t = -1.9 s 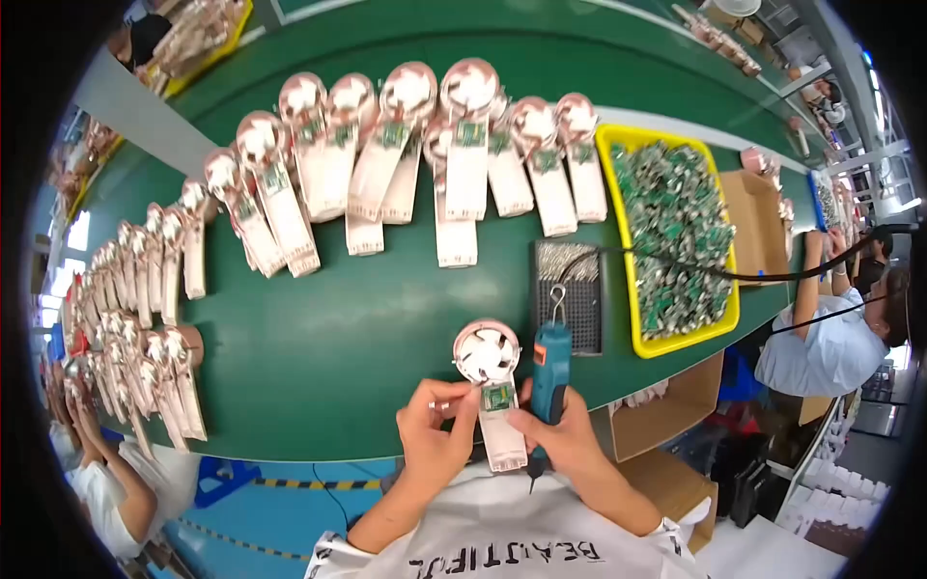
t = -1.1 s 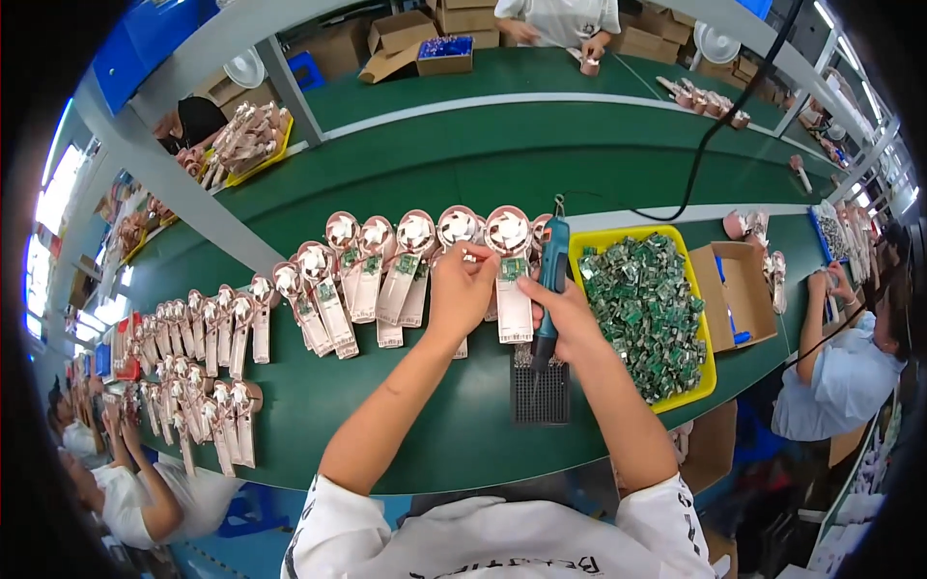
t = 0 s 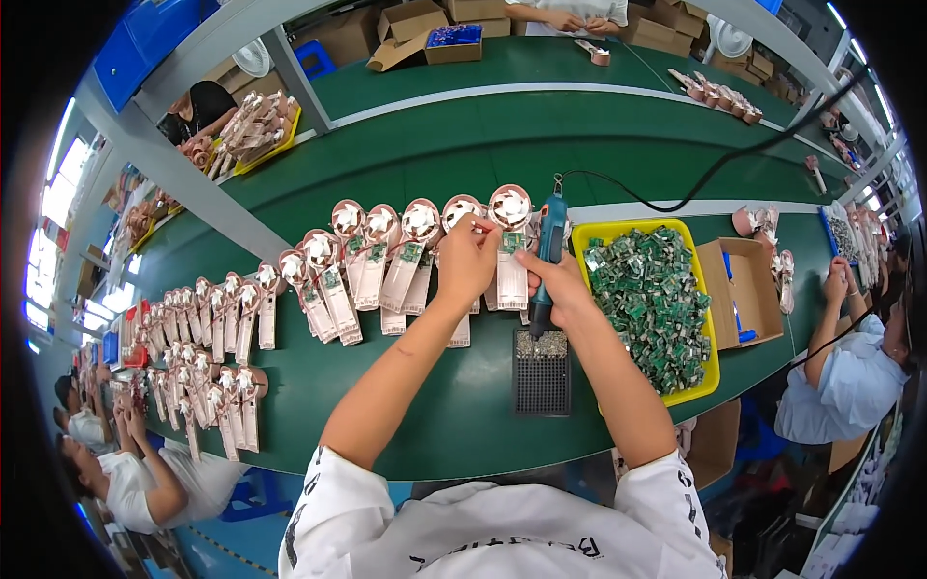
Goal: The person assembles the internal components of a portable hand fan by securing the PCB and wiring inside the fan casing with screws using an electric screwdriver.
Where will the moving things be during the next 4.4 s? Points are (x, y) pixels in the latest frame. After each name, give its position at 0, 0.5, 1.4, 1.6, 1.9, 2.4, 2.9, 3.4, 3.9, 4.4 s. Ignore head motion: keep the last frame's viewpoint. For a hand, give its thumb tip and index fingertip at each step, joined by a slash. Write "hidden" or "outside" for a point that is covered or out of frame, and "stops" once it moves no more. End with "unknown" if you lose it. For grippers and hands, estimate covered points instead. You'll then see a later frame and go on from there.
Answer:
teal electric screwdriver: (549, 253) (585, 276) (567, 429) (578, 431) (674, 436) (687, 314) (692, 315) (706, 325) (689, 318) (574, 467)
pink hand fan casing: (249, 405) (249, 405) (251, 403) (252, 390) (263, 389) (390, 429) (411, 436) (408, 435) stops
left hand: (497, 230)/(491, 230) (500, 237)/(494, 234) (249, 408)/(231, 411) (248, 395)/(242, 390) (257, 389)/(257, 386) (382, 417)/(381, 416) (411, 430)/(412, 428) (407, 430)/(407, 428) (408, 429)/(405, 424) (495, 495)/(517, 483)
right hand: (516, 253)/(530, 253) (552, 283)/(565, 280) (582, 433)/(569, 389) (589, 431)/(580, 395) (673, 438)/(694, 392) (668, 341)/(695, 308) (672, 334)/(705, 301) (679, 335)/(710, 304) (674, 331)/(697, 302) (534, 492)/(543, 441)

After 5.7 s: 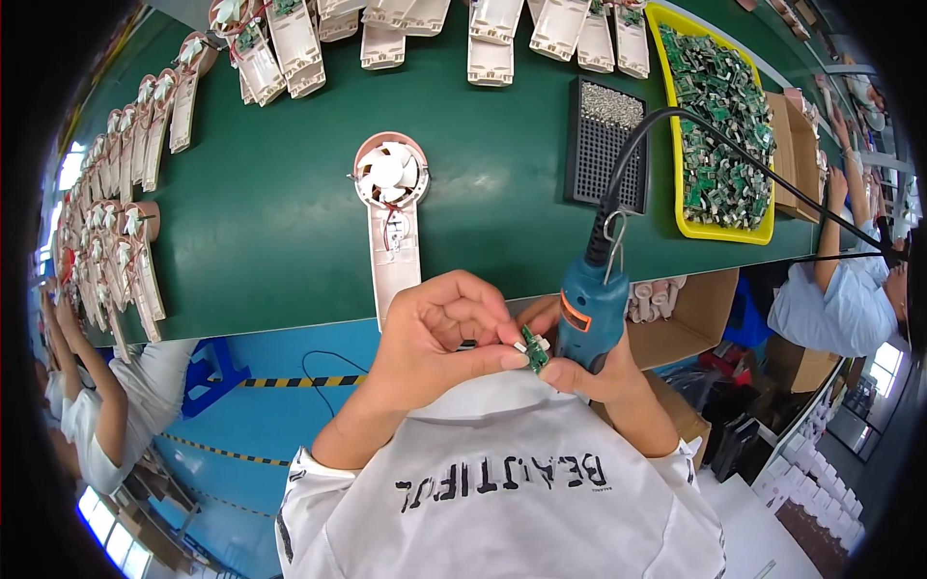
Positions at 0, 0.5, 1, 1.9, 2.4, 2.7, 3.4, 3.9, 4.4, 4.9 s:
teal electric screwdriver: (589, 311) (591, 310) (577, 272) (474, 239) (519, 191) (502, 194) (490, 196) (703, 184) (801, 214) (779, 194)
pink hand fan casing: (394, 224) (394, 224) (402, 228) (427, 244) (424, 235) (431, 239) (430, 240) (447, 228) (497, 200) (492, 200)
small green circuit board: (535, 349) (531, 349) (508, 312) (438, 250) (428, 237) (433, 243) (434, 247) (455, 233) (504, 209) (498, 212)
left hand: (518, 358)/(501, 316) (504, 355)/(476, 306) (397, 260)/(418, 216) (408, 224)/(398, 206) (410, 230)/(400, 212) (409, 240)/(404, 220) (414, 261)/(421, 228) (438, 261)/(443, 220) (483, 232)/(493, 193) (474, 237)/(486, 196)
right hand: (539, 373)/(531, 326) (534, 370)/(527, 320) (512, 333)/(508, 282) (466, 285)/(455, 216) (459, 251)/(484, 214) (449, 244)/(468, 212) (442, 244)/(459, 217) (755, 216)/(711, 135) (834, 329)/(811, 164) (820, 288)/(774, 143)

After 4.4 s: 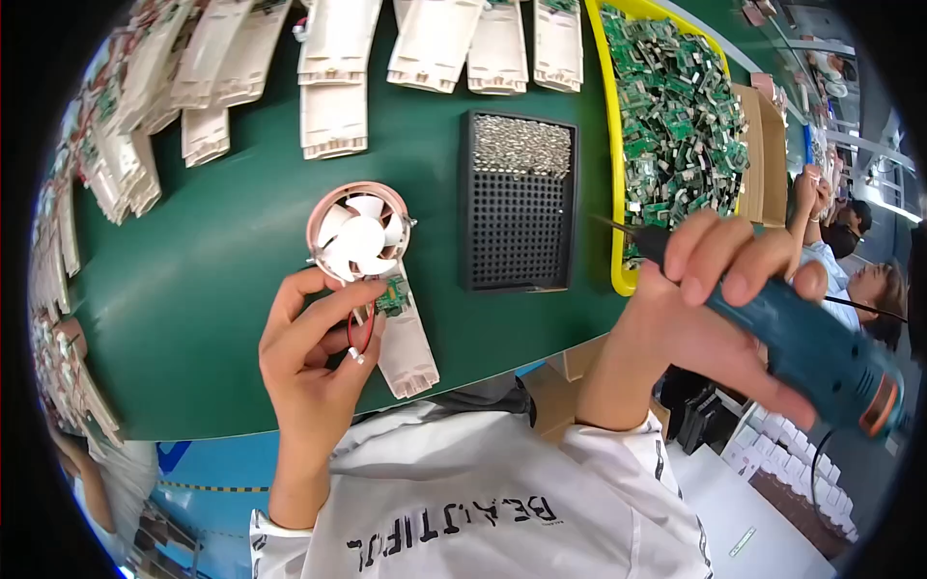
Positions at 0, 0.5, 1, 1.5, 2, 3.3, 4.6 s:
teal electric screwdriver: (782, 326) (754, 278) (767, 313) (595, 510) (608, 478) (396, 261) (463, 261)
pink hand fan casing: (380, 289) (378, 285) (379, 288) (388, 289) (385, 290) (340, 309) (372, 314)
small green circuit board: (391, 297) (392, 291) (387, 296) (392, 298) (388, 299) (341, 309) (374, 320)
left hand: (372, 325)/(372, 285) (363, 331)/(364, 289) (370, 332)/(375, 286) (382, 324)/(393, 273) (387, 317)/(395, 273) (310, 313)/(317, 292) (340, 312)/(341, 302)
right hand: (787, 453)/(821, 284) (784, 397)/(773, 231) (779, 420)/(780, 249) outside/(621, 492) (639, 558)/(613, 428) (364, 335)/(364, 291) (401, 344)/(419, 289)

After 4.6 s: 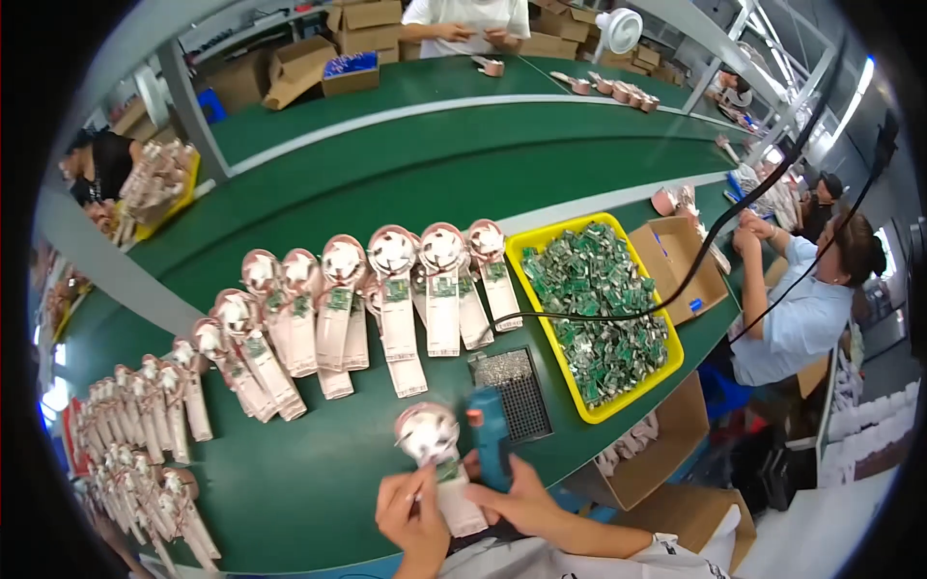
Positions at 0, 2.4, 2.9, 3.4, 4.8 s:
teal electric screwdriver: (491, 439) (557, 397) (547, 405) stops
pink hand fan casing: (445, 469) (497, 273) (497, 273) (496, 269) (375, 108)
small green circuit board: (446, 470) (497, 273) (497, 273) (496, 276) hidden
right hand: (464, 489)/(469, 460) (561, 405)/(574, 385) (563, 406)/(585, 375) (497, 300)/(523, 257) (393, 129)/(389, 111)

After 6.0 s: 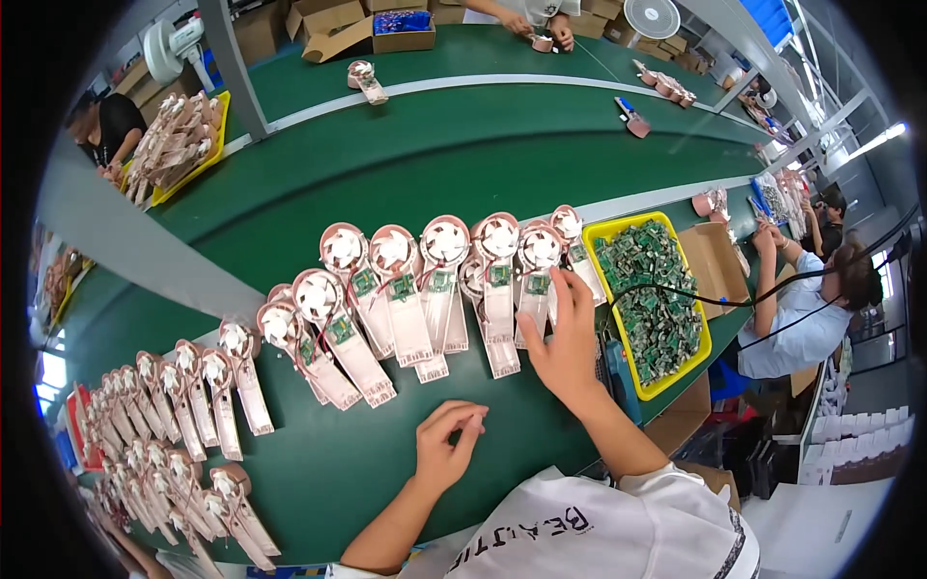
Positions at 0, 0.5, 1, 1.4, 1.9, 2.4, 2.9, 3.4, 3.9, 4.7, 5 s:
pink hand fan casing: (536, 282) (536, 282) (536, 282) (536, 282) (536, 282) (536, 282) (536, 282) (537, 282) (518, 168) (385, 75) (375, 65)
pink hand fan casing: (498, 275) (498, 275) (502, 261) (506, 259) (483, 273) (498, 268) (498, 270) (510, 263) (525, 136) (405, 76) (416, 62)
left hand: (476, 416)/(483, 408) (482, 402)/(487, 395) (486, 399)/(491, 392) (483, 397)/(489, 391) (484, 345)/(456, 291) (488, 270)/(481, 254) (487, 291)/(485, 269) (451, 400)/(455, 393) (428, 399)/(429, 393) (378, 289)/(388, 293) (420, 376)/(427, 382)
right hand: (526, 315)/(556, 269) (474, 290)/(516, 249) (488, 270)/(510, 244) (510, 267)/(515, 257) (494, 270)/(490, 251) (498, 282)/(487, 249) (502, 259)/(499, 251) (534, 230)/(528, 228) (529, 101)/(523, 103) (398, 58)/(398, 57) (401, 78)/(425, 63)

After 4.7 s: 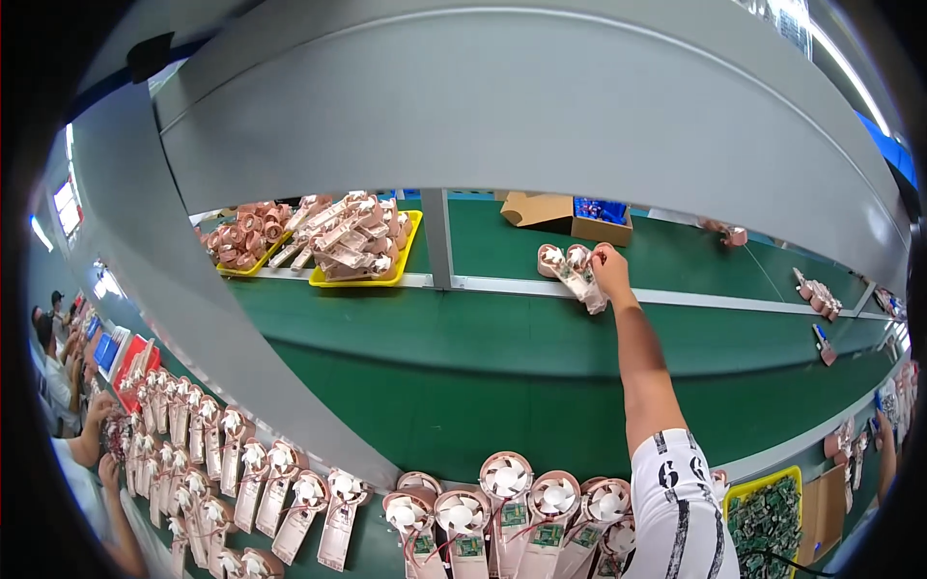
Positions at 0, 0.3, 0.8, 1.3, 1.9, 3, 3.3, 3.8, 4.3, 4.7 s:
pink hand fan casing: (547, 533) (547, 533) (547, 533) (547, 533) (547, 533) (547, 533) (542, 532) (563, 533) (570, 538) (569, 539)
left hand: (531, 545)/(538, 549) outside outside outside outside (508, 503)/(507, 492) (524, 503)/(519, 490) (555, 494)/(545, 487) (559, 507)/(563, 494) (558, 510)/(566, 489)
right hand: (591, 253)/(591, 251) (590, 276)/(615, 265) (590, 280)/(598, 281) (590, 281)/(606, 268) (617, 374)/(616, 353) (572, 508)/(572, 495) (561, 523)/(561, 504) (574, 495)/(578, 487) (575, 502)/(577, 490) (574, 508)/(571, 491)

